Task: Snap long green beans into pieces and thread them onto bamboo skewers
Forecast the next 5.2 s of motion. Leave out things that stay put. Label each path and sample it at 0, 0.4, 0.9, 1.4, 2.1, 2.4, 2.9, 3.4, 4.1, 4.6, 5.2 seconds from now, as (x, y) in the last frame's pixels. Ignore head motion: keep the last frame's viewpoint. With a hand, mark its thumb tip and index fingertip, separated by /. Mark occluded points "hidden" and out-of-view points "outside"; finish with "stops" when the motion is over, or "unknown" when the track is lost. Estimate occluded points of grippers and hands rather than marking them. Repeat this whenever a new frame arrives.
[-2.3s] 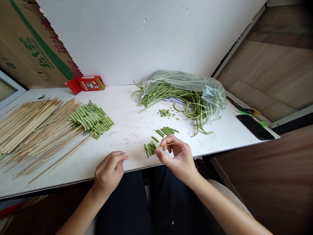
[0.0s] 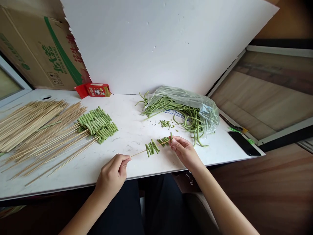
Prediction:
bamboo skewer with green bean pieces: (148, 149) (148, 150) (148, 149) (148, 150) (148, 151) (148, 152) (147, 153) (147, 154) (148, 156) (148, 155) (147, 149)
short green bean piece: (156, 146) (155, 146) (155, 146) (155, 146) (155, 147) (154, 149) (154, 149) (154, 151) (156, 154) (155, 152) (153, 146)
short green bean piece: (171, 139) (168, 141) (168, 142) (169, 142) (169, 144) (167, 144) (167, 145) (166, 147) (159, 152) (158, 151) (156, 145)
left hand: (127, 159)/(129, 160) (127, 159)/(129, 162) (127, 159)/(129, 162) (127, 160)/(129, 162) (125, 160)/(130, 162) (124, 160)/(130, 163) (124, 161)/(130, 163) (122, 162)/(129, 164) (120, 163)/(129, 167) (122, 162)/(129, 166) (124, 159)/(128, 163)
right hand: (173, 140)/(169, 139) (170, 142)/(168, 143) (170, 143)/(168, 143) (171, 143)/(168, 143) (168, 144)/(167, 145) (167, 144)/(167, 147) (167, 145)/(166, 146) (166, 147)/(166, 149) (161, 152)/(162, 155) (159, 152)/(159, 155) (174, 140)/(172, 139)

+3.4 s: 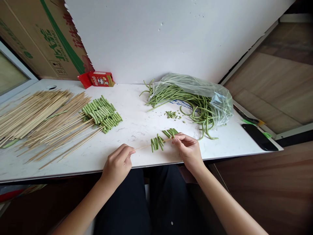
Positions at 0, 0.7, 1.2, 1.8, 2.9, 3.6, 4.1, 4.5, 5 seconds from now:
short green bean piece: (173, 138) (165, 143) (164, 142) (161, 136) stops
short green bean piece: hidden hidden hidden (178, 131) (177, 131) (174, 133) (175, 135) stops
right hand: (173, 138)/(173, 141) (167, 143)/(168, 147) (165, 143)/(165, 146) (181, 132)/(178, 130) (179, 132)/(177, 135) (177, 133)/(174, 136) stops

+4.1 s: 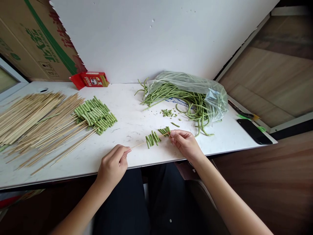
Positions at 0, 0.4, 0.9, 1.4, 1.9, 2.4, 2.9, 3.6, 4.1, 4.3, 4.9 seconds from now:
short green bean piece: (170, 133) (169, 134) (169, 135) (169, 136) (168, 137) (167, 139) (161, 139) stops
right hand: (171, 133)/(170, 135) (170, 134)/(169, 136) (171, 132)/(170, 135) (169, 134)/(168, 137) (168, 135)/(169, 138) (166, 138)/(166, 139) (163, 142)/(162, 141) stops

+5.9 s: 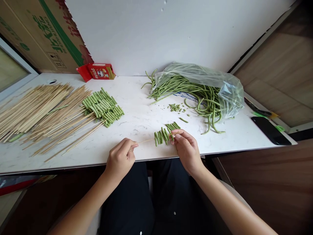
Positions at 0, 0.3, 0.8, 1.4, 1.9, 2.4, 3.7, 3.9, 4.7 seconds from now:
bamboo skewer with green bean pieces: (156, 138) (155, 138) (155, 137) (155, 138) (155, 138) (156, 137) (154, 133) stops
right hand: (176, 134)/(171, 133) (172, 136)/(171, 131) (176, 133)/(175, 131) (175, 135)/(174, 133) (170, 137)/(171, 137) (171, 136)/(170, 135) (179, 125)/(179, 127) (179, 121)/(178, 119) (178, 125)/(177, 124)

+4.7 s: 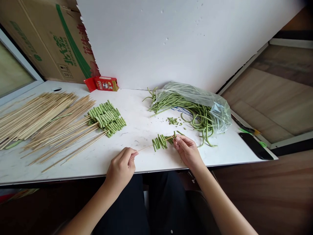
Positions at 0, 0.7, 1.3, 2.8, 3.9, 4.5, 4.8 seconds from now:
short green bean piece: (175, 136) (174, 137) (175, 138) (174, 139) (168, 143) stops
right hand: (176, 139)/(175, 138) (177, 138)/(175, 140) (176, 139)/(175, 140) (175, 140)/(173, 143) (172, 141)/(171, 143) (169, 144)/(168, 149) (169, 143)/(168, 147)

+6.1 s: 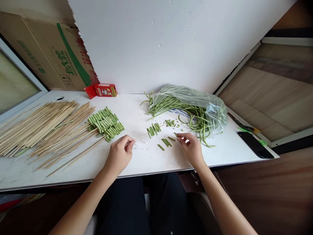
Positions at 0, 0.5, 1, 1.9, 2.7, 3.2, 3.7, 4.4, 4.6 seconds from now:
bamboo skewer with green bean pieces: (149, 133) (154, 139) (156, 141) (154, 139) (153, 138) (155, 140) (157, 142) stops
short green bean piece: (158, 127) (165, 135) (166, 138) (164, 134) (163, 132) (165, 135) (166, 138) stops
left hand: (134, 142)/(134, 145) (139, 146)/(138, 149) (140, 148)/(138, 151) (139, 147)/(137, 149) (139, 145)/(137, 149) (140, 147)/(138, 150) (141, 148)/(140, 152) stops
right hand: (178, 138)/(176, 136) (176, 136)/(175, 135) (175, 137)/(174, 136) (173, 139)/(172, 138) (173, 146)/(174, 149) (169, 141)/(168, 146) (170, 140)/(168, 146) (167, 141)/(169, 148) (167, 141)/(169, 148)

